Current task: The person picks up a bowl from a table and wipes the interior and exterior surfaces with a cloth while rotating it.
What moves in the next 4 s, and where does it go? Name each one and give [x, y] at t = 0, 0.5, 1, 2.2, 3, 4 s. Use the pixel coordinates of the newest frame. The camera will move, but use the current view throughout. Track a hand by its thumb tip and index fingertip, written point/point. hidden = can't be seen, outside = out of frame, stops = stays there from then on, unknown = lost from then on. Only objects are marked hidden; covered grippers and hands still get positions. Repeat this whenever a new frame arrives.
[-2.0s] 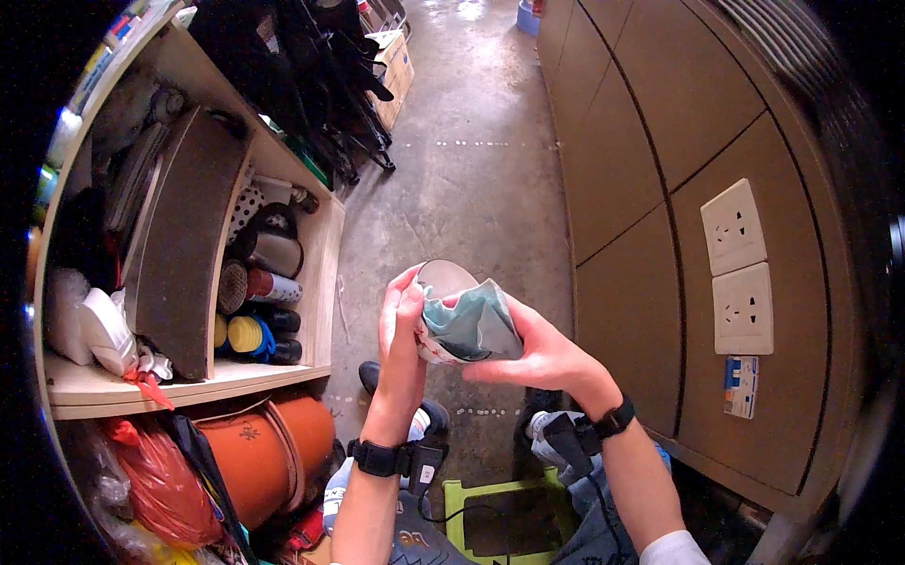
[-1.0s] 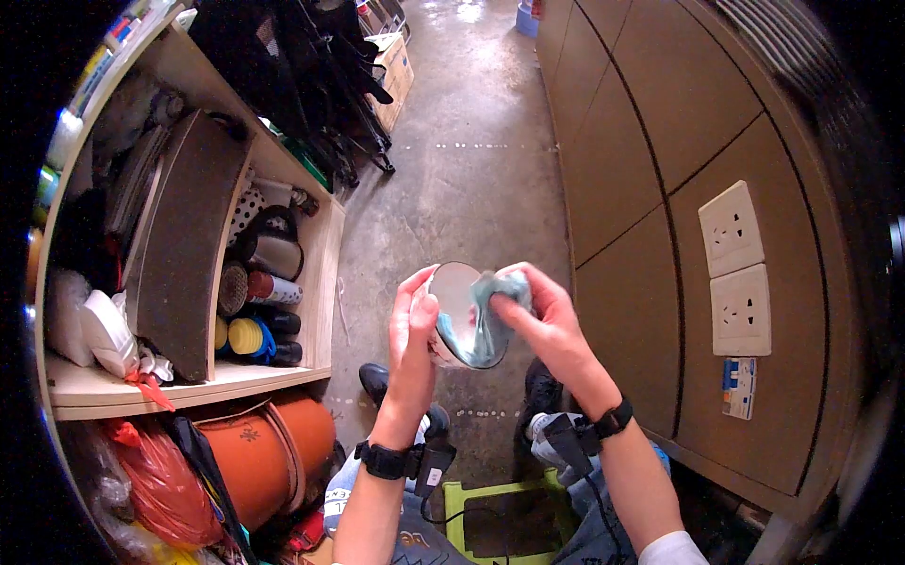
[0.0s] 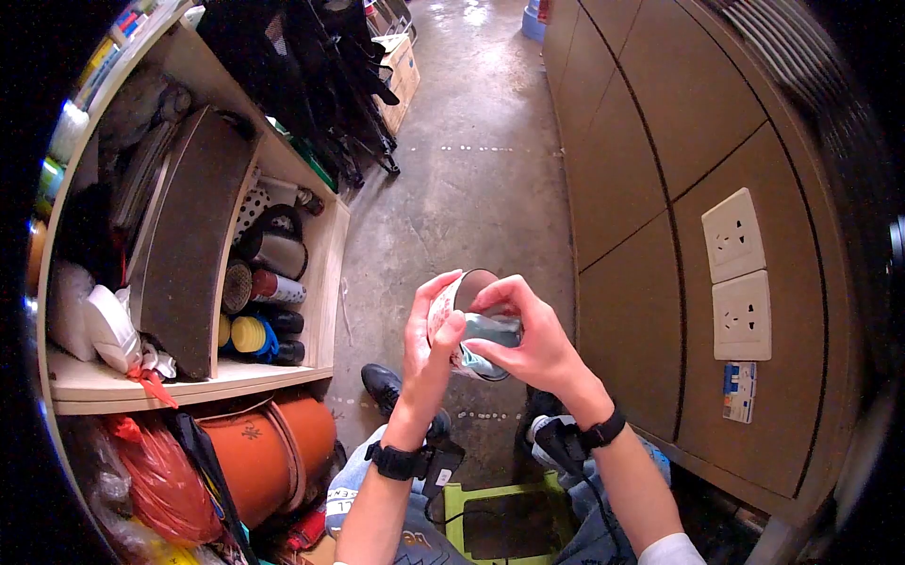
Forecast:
white ceramic bowl with red floral pattern: [467, 323] [464, 314] [459, 315] [479, 329] [478, 335] [493, 339]
light blue cloth: [489, 336] [477, 354] [512, 294] hidden [506, 308] [509, 314]
left hand: [458, 308]/[454, 270] [443, 302]/[443, 266] [427, 294]/[434, 262] [512, 350]/[482, 289] [519, 370]/[478, 297] [510, 364]/[482, 288]
right hand: [469, 337]/[478, 297] [468, 349]/[458, 341] [542, 267]/[512, 276] [482, 352]/[478, 302] [475, 326]/[486, 283] [505, 317]/[512, 247]

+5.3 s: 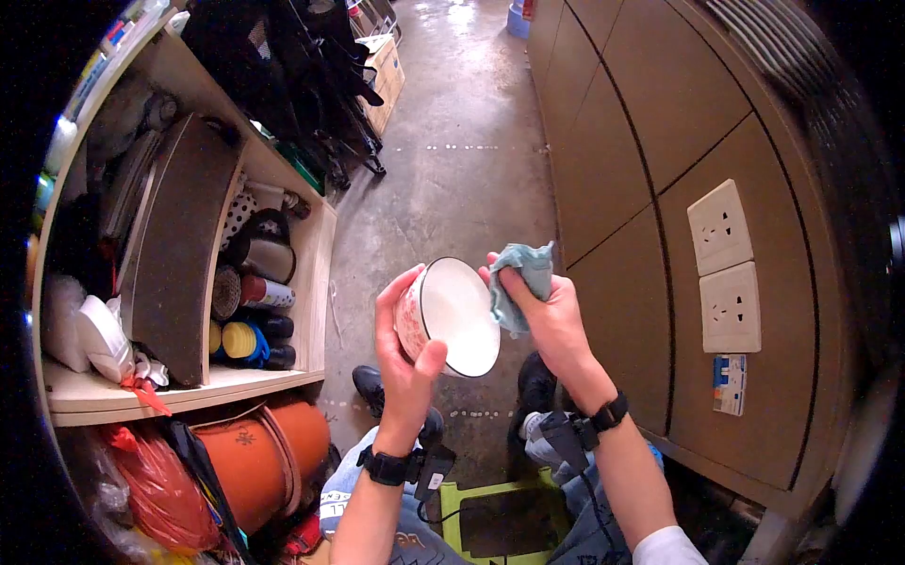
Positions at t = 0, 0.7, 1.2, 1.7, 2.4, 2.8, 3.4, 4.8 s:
white ceramic bowl with red floral pattern: [450, 318] [484, 349] [481, 356] [475, 344] [459, 359] [465, 362] [463, 342] [470, 329]
light blue cloth: [518, 282] [484, 323] [480, 320] [492, 307] [465, 337] [468, 338] [490, 316] [490, 316]
left hand: [447, 337]/[410, 268] [461, 333]/[469, 297] [448, 350]/[463, 307] [442, 350]/[454, 296] [429, 348]/[441, 314] [437, 347]/[450, 317] [435, 341]/[451, 294] [437, 335]/[457, 287]
right hand: [502, 269]/[491, 264] [505, 315]/[483, 296] [492, 317]/[476, 290] [497, 310]/[495, 282] [483, 329]/[466, 310] [487, 329]/[470, 303] [493, 316]/[488, 289] [501, 313]/[492, 273]

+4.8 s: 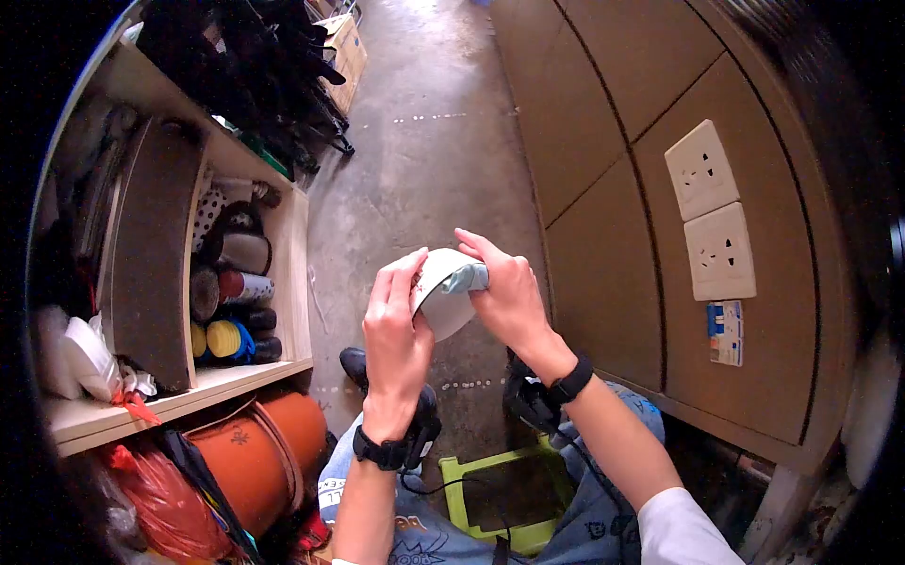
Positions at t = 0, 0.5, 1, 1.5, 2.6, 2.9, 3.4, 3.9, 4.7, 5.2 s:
white ceramic bowl with red floral pattern: [443, 292] [434, 281] [450, 294] [455, 287] [447, 298] [449, 294] [444, 286] [397, 273] [463, 323] [482, 315]
light blue cloth: [465, 278] [467, 263] [457, 299] [474, 280] [449, 309] [458, 293] [475, 264] [503, 223] [501, 261] [493, 252]
left hand: [410, 303]/[424, 250] [399, 281]/[400, 239] [419, 308]/[430, 258] [424, 303]/[430, 252] [424, 306]/[433, 257] [419, 304]/[430, 250] [411, 289]/[408, 246] [390, 290]/[374, 256] [436, 294]/[472, 282] [482, 330]/[476, 334]
right hand: [476, 274]/[463, 233] [456, 266]/[455, 249] [473, 276]/[458, 245] [481, 275]/[478, 232] [467, 281]/[453, 248] [472, 274]/[465, 232] [466, 270]/[464, 250] [485, 220]/[492, 204] [484, 234]/[471, 246] [485, 220]/[487, 198]

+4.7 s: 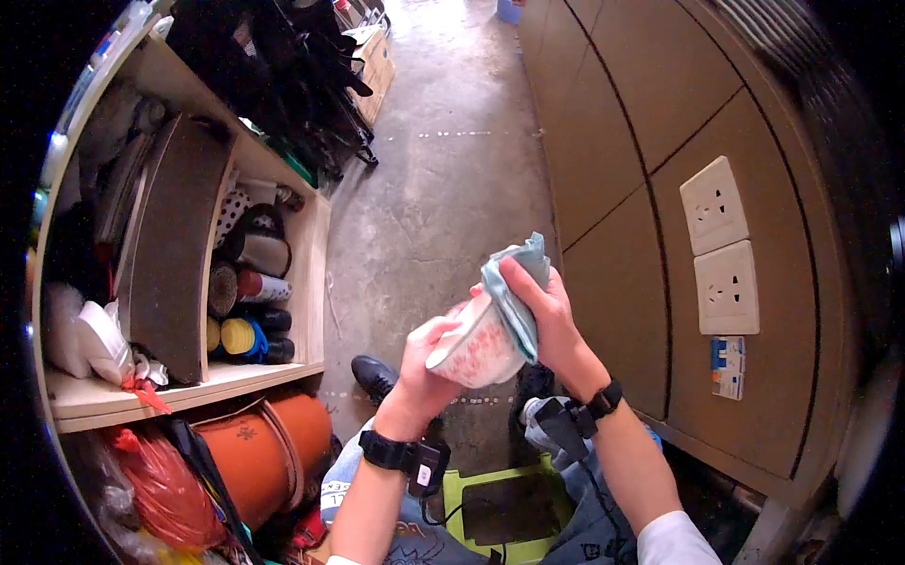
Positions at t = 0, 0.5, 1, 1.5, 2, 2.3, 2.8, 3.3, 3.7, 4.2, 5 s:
white ceramic bowl with red floral pattern: [477, 343] [495, 338] [466, 342] [450, 335] [441, 322] [460, 318] [475, 326] [455, 310] [466, 301] [482, 319] [471, 301]
light blue cloth: [516, 288] [510, 278] [488, 298] hidden hidden hidden hidden hidden [515, 345] hidden hidden
left hand: [453, 314]/[488, 305] [494, 353]/[488, 355] [427, 309]/[456, 329] [388, 312]/[428, 292] [380, 313]/[416, 288] [399, 311]/[425, 287] [453, 314]/[473, 287] [436, 313]/[446, 285] [449, 313]/[453, 282] [420, 282]/[473, 275] [453, 316]/[460, 285]
right hand: [502, 261]/[489, 271] [504, 247]/[507, 225] [472, 301]/[446, 285] [470, 286]/[437, 272] [490, 272]/[455, 268] [516, 276]/[481, 270] [493, 268]/[467, 273] [504, 264]/[469, 261] [519, 263]/[484, 260] [509, 255]/[476, 267] [521, 257]/[484, 257]

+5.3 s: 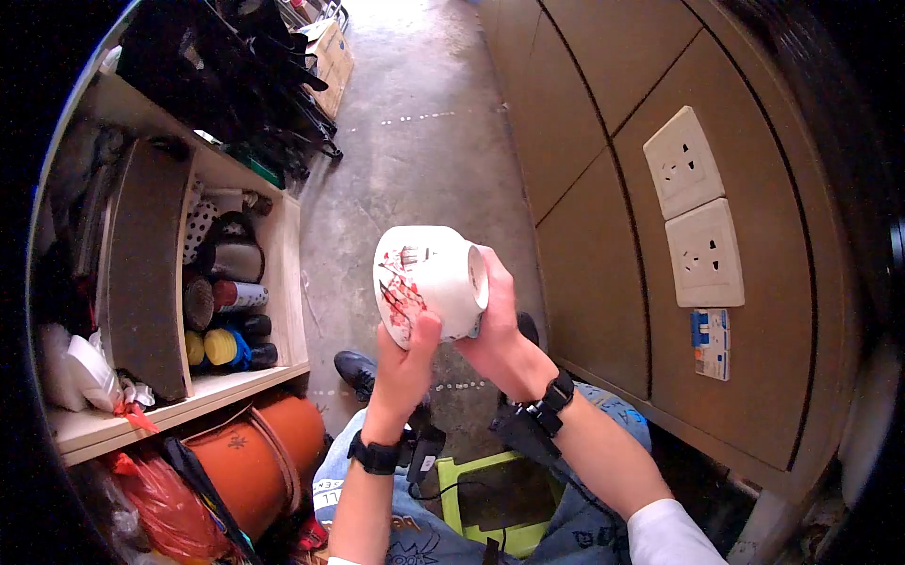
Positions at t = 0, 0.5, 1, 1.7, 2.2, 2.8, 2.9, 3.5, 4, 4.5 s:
white ceramic bowl with red floral pattern: [428, 285] [418, 308] [414, 300] [417, 282] [412, 305] [408, 297] [413, 293] [420, 290] [417, 296] [443, 284]
light blue cloth: [471, 332] [457, 267] [467, 266] [460, 331] [437, 253] [461, 266] [466, 269] [468, 264] [469, 260] hidden
left hand: [428, 316]/[424, 279] [354, 288]/[405, 265] [368, 300]/[402, 268] [408, 326]/[420, 286] [348, 286]/[401, 261] [358, 309]/[386, 268] [371, 314]/[391, 271] [362, 292]/[407, 264] [389, 298]/[417, 268] [463, 328]/[459, 301]
right hand: [473, 240]/[430, 244] [445, 238]/[407, 243] [453, 231]/[411, 230] [467, 235]/[424, 235] [442, 248]/[413, 242] [464, 240]/[429, 238] [473, 245]/[438, 238] [472, 230]/[436, 232] [460, 232]/[426, 235] [479, 255]/[423, 255]

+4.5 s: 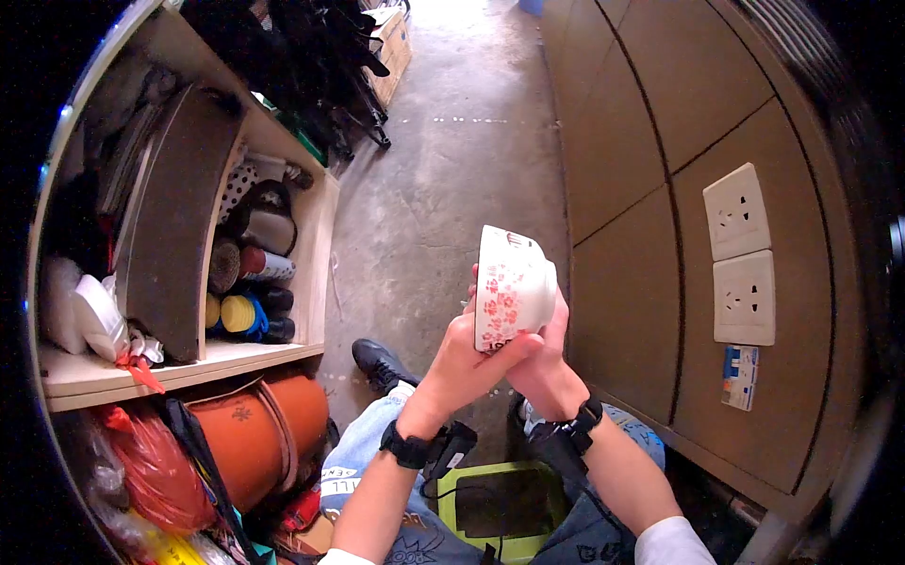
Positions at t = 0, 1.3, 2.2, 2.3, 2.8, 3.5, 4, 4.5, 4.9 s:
white ceramic bowl with red floral pattern: [512, 288] [491, 294] [498, 284] [496, 291] [486, 299] [503, 290] [484, 297] [485, 286] [498, 282]
light blue cloth: hidden hidden hidden [555, 282] [542, 273] [542, 276] [541, 278] [537, 297] [530, 279]
left hand: [530, 333]/[526, 307] [466, 310]/[479, 272] [431, 292]/[484, 266] [430, 279]/[482, 259] [443, 284]/[479, 263] [518, 333]/[517, 315] [451, 295]/[467, 264] [485, 330]/[490, 305] [515, 340]/[513, 313]
right hand: [548, 266]/[494, 256] [542, 246]/[503, 235] [555, 236]/[511, 226] [550, 236]/[508, 230] [544, 240]/[505, 234] [547, 260]/[499, 251] [536, 240]/[497, 236] [537, 247]/[492, 237] [536, 254]/[483, 245]

